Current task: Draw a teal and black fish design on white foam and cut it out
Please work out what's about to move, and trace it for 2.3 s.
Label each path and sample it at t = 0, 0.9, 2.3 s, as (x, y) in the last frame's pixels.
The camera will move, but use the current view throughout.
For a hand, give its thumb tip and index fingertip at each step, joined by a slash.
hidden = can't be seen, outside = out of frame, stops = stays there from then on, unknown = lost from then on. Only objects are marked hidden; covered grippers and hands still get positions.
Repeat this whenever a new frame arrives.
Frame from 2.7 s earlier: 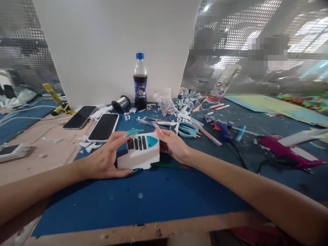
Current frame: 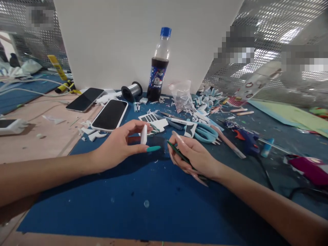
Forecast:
teal fish-head foam piece: (144, 135) (148, 146) (146, 147)
green craft knife: (186, 161) (160, 157) (158, 158)
left hand: (152, 148)/(150, 128) (153, 159)/(146, 144) (154, 160)/(141, 145)
right hand: (171, 136)/(171, 154) (162, 156)/(167, 159) (164, 155)/(174, 163)

